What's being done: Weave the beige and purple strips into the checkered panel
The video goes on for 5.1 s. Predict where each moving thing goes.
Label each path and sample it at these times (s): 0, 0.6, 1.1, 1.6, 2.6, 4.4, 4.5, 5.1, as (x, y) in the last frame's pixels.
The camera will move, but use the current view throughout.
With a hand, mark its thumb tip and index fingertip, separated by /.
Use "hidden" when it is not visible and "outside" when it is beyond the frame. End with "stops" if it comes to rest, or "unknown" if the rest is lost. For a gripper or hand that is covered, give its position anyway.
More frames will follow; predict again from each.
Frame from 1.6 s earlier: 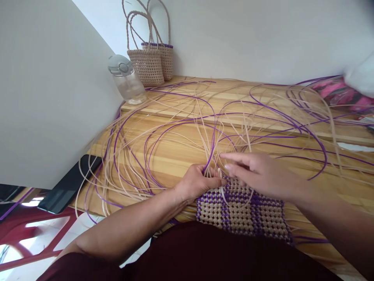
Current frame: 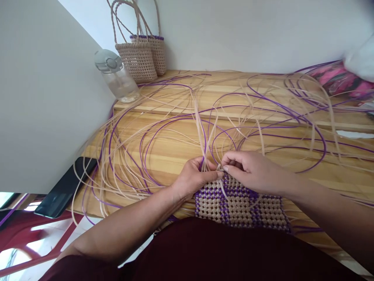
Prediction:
checkered woven panel: (240, 203) (239, 205) (239, 205) (240, 200) (242, 200) (222, 173) stops
beige weaving strip: (223, 187) (224, 186) (224, 188) (232, 182) (224, 160) hidden hidden hidden
right hand: (225, 168)/(227, 173) (224, 171)/(229, 172) (226, 172)/(233, 176) (252, 196)/(236, 189) (223, 161)/(221, 162) (218, 174)/(213, 162) (217, 171)/(213, 159) (250, 184)/(247, 154)

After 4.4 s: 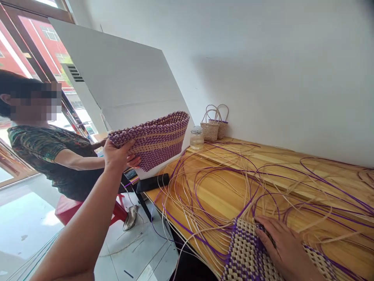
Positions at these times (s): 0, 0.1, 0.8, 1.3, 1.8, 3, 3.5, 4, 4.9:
purple and beige striped woven basket: hidden (159, 143) (245, 187) (337, 244) (362, 251) (312, 218) (302, 214) (300, 213) (299, 219)
right hand: (259, 233)/(254, 219) (258, 229)/(255, 216) (288, 240)/(287, 214) outside outside outside (364, 177)/(344, 178) (325, 170)/(316, 166) (327, 171)/(325, 176)

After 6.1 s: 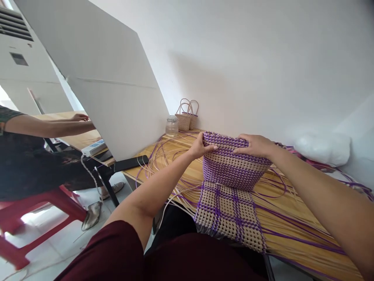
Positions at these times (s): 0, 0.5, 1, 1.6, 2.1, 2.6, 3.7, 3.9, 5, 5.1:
purple and beige striped woven basket: (235, 162) (236, 162) (238, 162) (243, 167) (243, 168) (242, 165) (242, 156) (240, 152) (232, 144) (230, 143)
left hand: (217, 147)/(210, 135) (217, 146)/(210, 131) (211, 142)/(212, 138) (223, 150)/(223, 143) (227, 143)/(222, 148) (226, 142)/(222, 145) (225, 131)/(217, 136) (226, 128)/(216, 132) (217, 123)/(218, 125) (214, 120)/(216, 123)
right hand: (233, 151)/(236, 144) (233, 150)/(238, 146) (238, 147)/(238, 142) (242, 169)/(242, 170) (257, 152)/(253, 153) (253, 149)/(253, 155) (249, 138)/(252, 146) (247, 134)/(245, 140) (231, 131)/(228, 130) (228, 130)/(224, 129)

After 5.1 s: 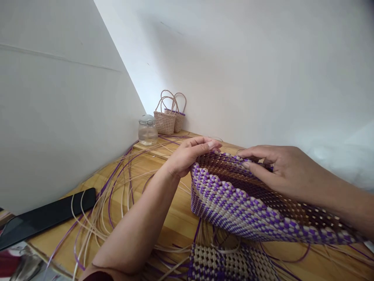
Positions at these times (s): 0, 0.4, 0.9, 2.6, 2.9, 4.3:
purple and beige striped woven basket: (257, 201) (242, 196) (238, 194) (234, 196) (234, 193) (249, 184)
left hand: (218, 142)/(220, 145) (207, 137)/(212, 146) (209, 146)/(209, 148) (205, 140)/(208, 140) (217, 169)/(218, 162) (224, 157)/(223, 154)
right hand: (245, 162)/(234, 154) (221, 151)/(222, 156) (219, 152)/(227, 160) unknown

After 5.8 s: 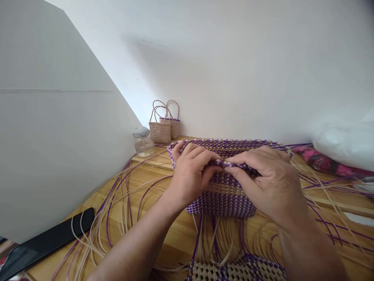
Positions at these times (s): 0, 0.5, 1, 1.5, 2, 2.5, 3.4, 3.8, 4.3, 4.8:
purple and beige striped woven basket: (225, 178) (223, 161) (213, 149) (219, 165) (223, 173) (224, 172) (228, 174) (225, 172) (225, 170) (221, 169)
left hand: (221, 165)/(220, 160) (208, 158)/(214, 157) (222, 172)/(229, 160) (214, 169)/(212, 145) (226, 179)/(223, 146) (240, 191)/(224, 144) (222, 179)/(215, 136) (214, 176)/(210, 133) (221, 180)/(216, 138) (233, 184)/(218, 142)
right hand: (230, 165)/(229, 163) (250, 156)/(246, 160) (249, 148)/(246, 150) (255, 146)/(248, 140) (250, 145)/(257, 133) (250, 144)/(251, 133) (244, 150)/(240, 146) (243, 151)/(239, 146) (246, 147)/(240, 145) (251, 143)/(238, 141)

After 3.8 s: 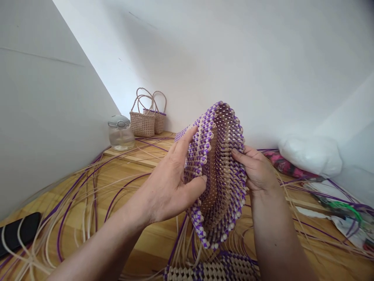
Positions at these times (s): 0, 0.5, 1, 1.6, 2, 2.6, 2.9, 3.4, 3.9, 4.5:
purple and beige striped woven basket: (212, 172) (211, 169) (208, 168) (206, 165) (205, 167) (204, 167) (204, 167) (204, 167) (205, 167) (203, 163)
left hand: (200, 175)/(200, 128) (208, 179)/(206, 135) (220, 185)/(208, 139) (215, 179)/(205, 138) (198, 171)/(228, 152) (205, 177)/(236, 163) (212, 185)/(236, 174) (208, 182)/(236, 172) (205, 173)/(222, 155) (204, 173)/(220, 159)
right hand: (230, 150)/(226, 146) (233, 147)/(227, 145) (239, 143)/(226, 141) (231, 150)/(225, 140) (231, 148)/(227, 143) (231, 148)/(227, 140) (231, 148)/(228, 140) (231, 148)/(225, 141) (230, 147)/(228, 140) (224, 153)/(223, 144)

